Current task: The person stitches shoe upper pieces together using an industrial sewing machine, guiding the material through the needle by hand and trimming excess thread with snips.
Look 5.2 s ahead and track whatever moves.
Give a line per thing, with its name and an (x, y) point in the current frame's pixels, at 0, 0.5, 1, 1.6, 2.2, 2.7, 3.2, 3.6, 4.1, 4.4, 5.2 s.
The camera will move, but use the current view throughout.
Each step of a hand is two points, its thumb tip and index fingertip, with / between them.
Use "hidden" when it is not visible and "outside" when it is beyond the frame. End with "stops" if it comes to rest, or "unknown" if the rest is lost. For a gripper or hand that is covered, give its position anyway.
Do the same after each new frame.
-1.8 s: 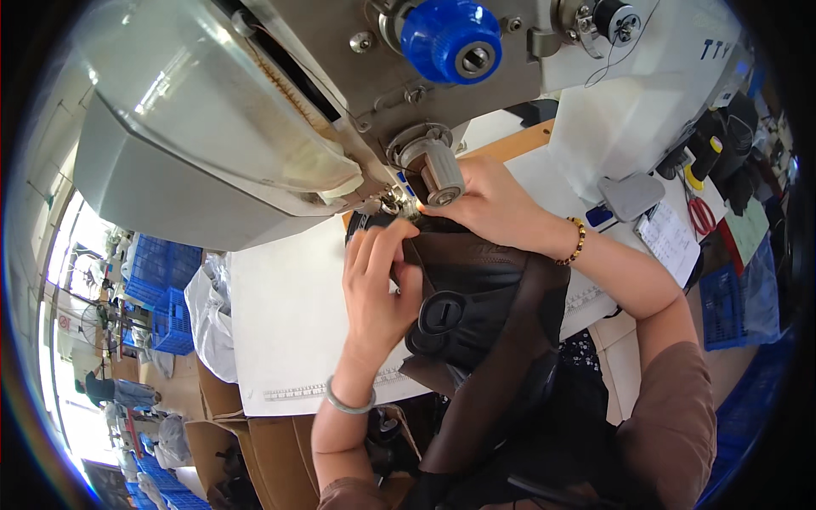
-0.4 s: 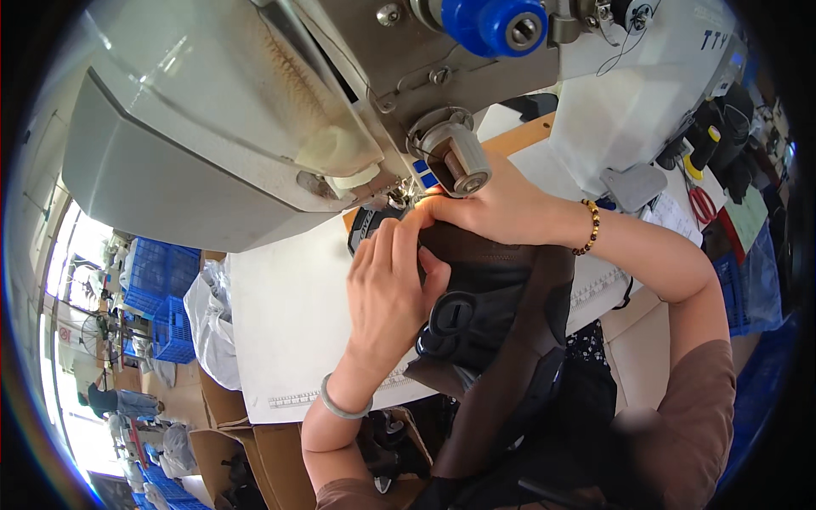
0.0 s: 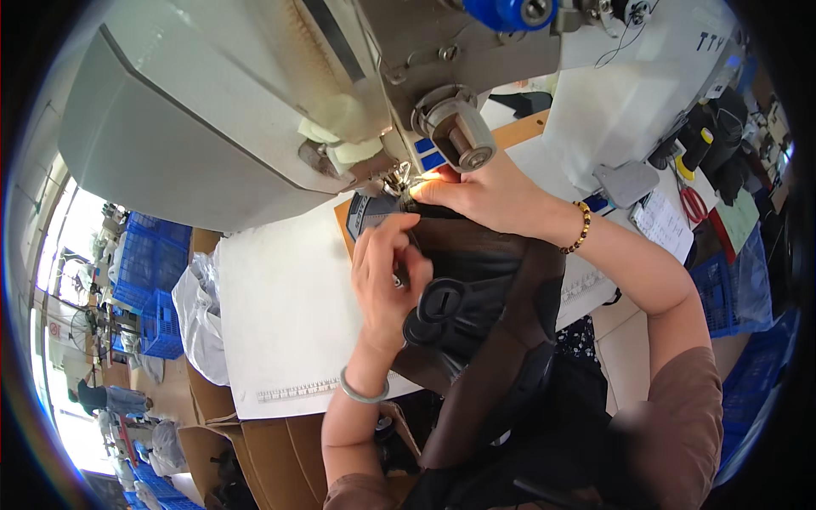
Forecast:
left hand: (404, 255)/(403, 237) (384, 216)/(386, 212) (377, 217)/(382, 216) (375, 224)/(381, 224) (372, 243)/(365, 234) (395, 254)/(411, 215) (393, 267)/(409, 211) (396, 263)/(412, 212) (396, 262)/(414, 210) (362, 249)/(368, 248) (397, 229)/(395, 219)
right hand: (425, 191)/(451, 183) (430, 191)/(458, 181) (429, 193)/(460, 184) (429, 197)/(462, 189) (425, 181)/(450, 177) (429, 206)/(457, 192) (426, 188)/(455, 182) (427, 183)/(465, 178) (430, 183)/(469, 176) (424, 199)/(472, 178) (426, 185)/(459, 180)

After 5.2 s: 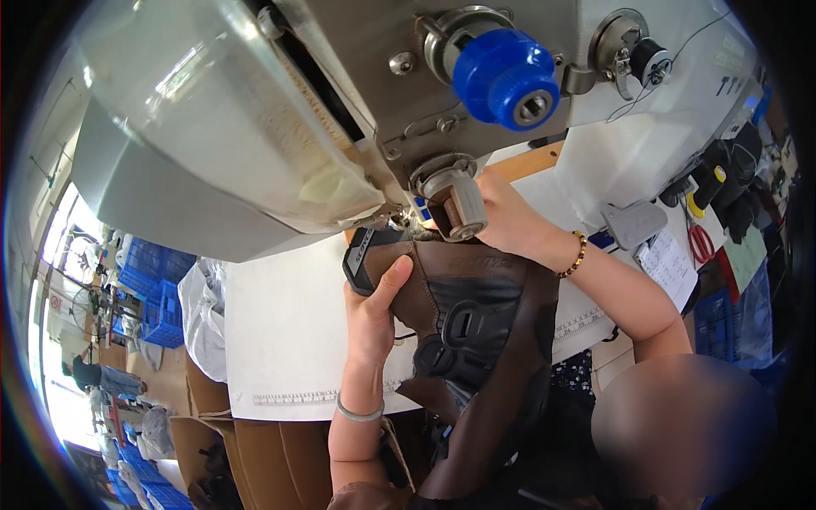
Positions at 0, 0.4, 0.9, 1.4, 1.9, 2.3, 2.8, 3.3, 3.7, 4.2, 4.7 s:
brown and black leather boot upper: (482, 337) (487, 334) (482, 333) (479, 331) (479, 329) (470, 331) (473, 327) (466, 324) (436, 330) (403, 331) (383, 320)
right hand: (433, 218)/(466, 215) (434, 217)/(464, 214) (436, 214)/(468, 211) (437, 213)/(458, 209) (441, 219)/(468, 212) (440, 211)/(453, 212) (442, 203)/(451, 207) (439, 199)/(452, 206) (446, 221)/(463, 229) (445, 244)/(435, 261) (445, 252)/(427, 258)

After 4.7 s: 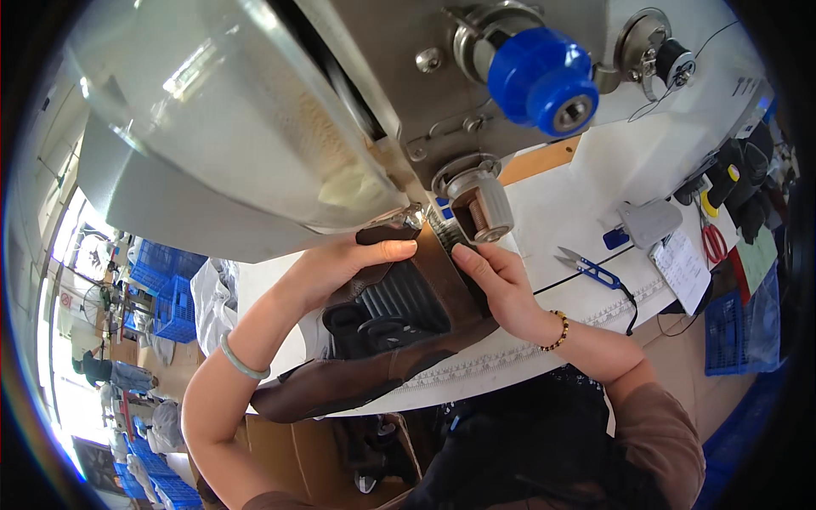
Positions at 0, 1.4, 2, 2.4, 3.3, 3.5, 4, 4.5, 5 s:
left hand: (413, 246)/(408, 238) (440, 299)/(431, 250) (449, 303)/(433, 250) (441, 299)/(430, 251) (438, 296)/(426, 249) (444, 296)/(425, 249) (443, 295)/(425, 252) (442, 295)/(432, 253) (451, 293)/(426, 251)
right hand: (458, 251)/(439, 256) (443, 284)/(435, 270) (454, 289)/(439, 270) (453, 297)/(440, 267) (450, 303)/(437, 287) (452, 295)/(442, 271) (452, 297)/(440, 271) (453, 299)/(441, 268) (458, 303)/(442, 270)

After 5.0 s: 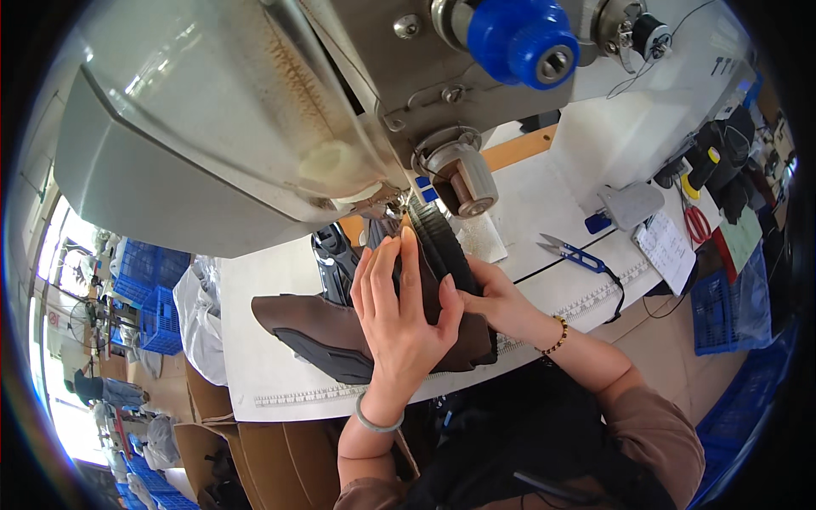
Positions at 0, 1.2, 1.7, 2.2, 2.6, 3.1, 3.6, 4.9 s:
left hand: (438, 282)/(411, 239) (424, 278)/(406, 241) (427, 281)/(416, 244) (429, 271)/(411, 234) (431, 269)/(417, 236) (426, 260)/(406, 231) (426, 268)/(414, 242) (460, 317)/(411, 245)
right hand: (446, 292)/(428, 260) (439, 292)/(423, 267) (442, 300)/(426, 280) (444, 292)/(430, 262) (451, 300)/(430, 272) (446, 292)/(426, 260) (448, 289)/(427, 266) (451, 289)/(428, 259)

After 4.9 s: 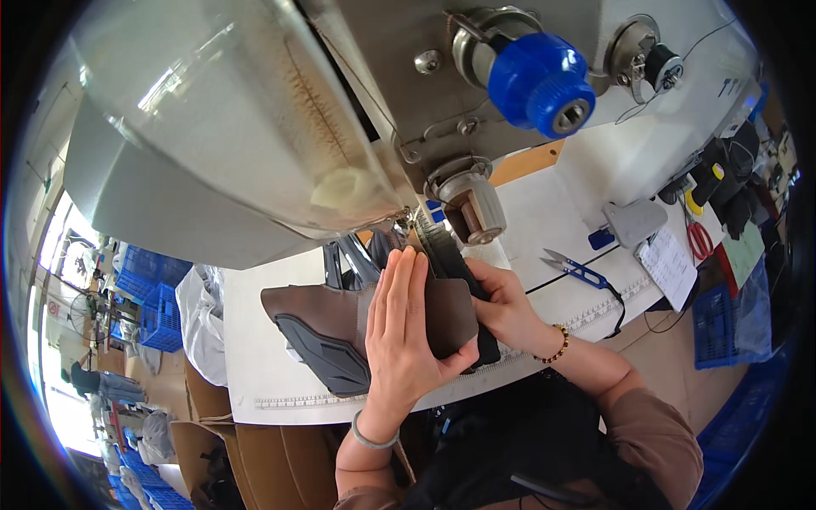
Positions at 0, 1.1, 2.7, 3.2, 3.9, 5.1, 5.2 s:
brown and black leather boot upper: (372, 314) (368, 310) (371, 315) (363, 310) (364, 302) (364, 269) (366, 272)
left hand: (463, 330)/(417, 258) (448, 314)/(425, 263) (443, 298)/(435, 266) (448, 291)/(429, 252) (445, 285)/(430, 246) (423, 288)/(423, 244) (429, 286)/(415, 241)
right hand: (455, 302)/(433, 271) (453, 309)/(434, 290) (449, 305)/(440, 293) (448, 293)/(439, 282) (447, 286)/(439, 276) (404, 330)/(401, 295) (409, 345)/(400, 303)

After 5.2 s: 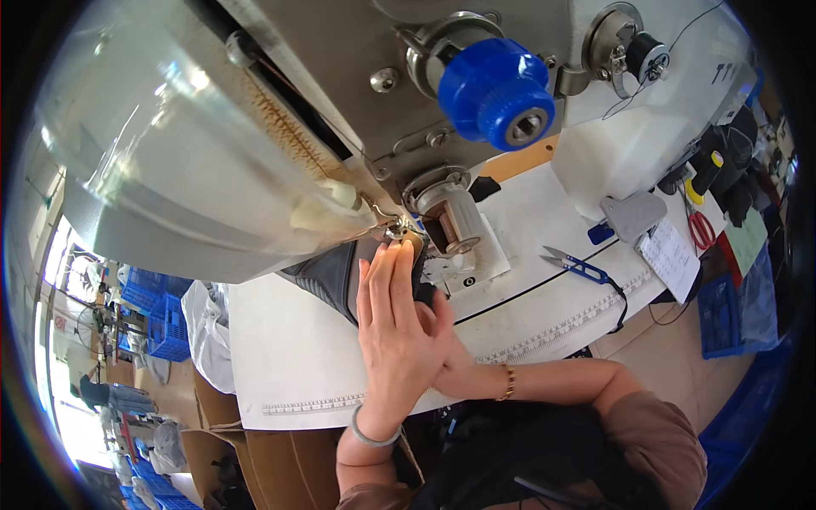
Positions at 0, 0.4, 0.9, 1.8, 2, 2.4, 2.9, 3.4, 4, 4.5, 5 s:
brown and black leather boot upper: (362, 280) (383, 271) (380, 265) (377, 266) (376, 266) (379, 266) (385, 264) stops
blue thread snips: (579, 265) (579, 265) (579, 265) (579, 265) (579, 265) (579, 265) (552, 250) (466, 253) (466, 234) (502, 207) (495, 198)
left hand: (424, 292)/(407, 248) (399, 270)/(404, 253) (406, 259)/(398, 248) (403, 260)/(397, 247) (399, 257)/(392, 247) (394, 253)/(374, 241) (388, 244)/(376, 244) (391, 247)/(378, 244) (381, 258)/(385, 243) (383, 263)/(388, 252) (375, 258)/(383, 246)
right hand: (409, 350)/(398, 309) (476, 234)/(444, 218) (471, 244)/(436, 234) (478, 238)/(438, 238) (474, 237)/(440, 239) (517, 271)/(512, 255) (562, 263)/(558, 247) (459, 246)/(461, 226) (476, 228)/(489, 210) (496, 207)/(467, 195) (484, 197)/(461, 185)

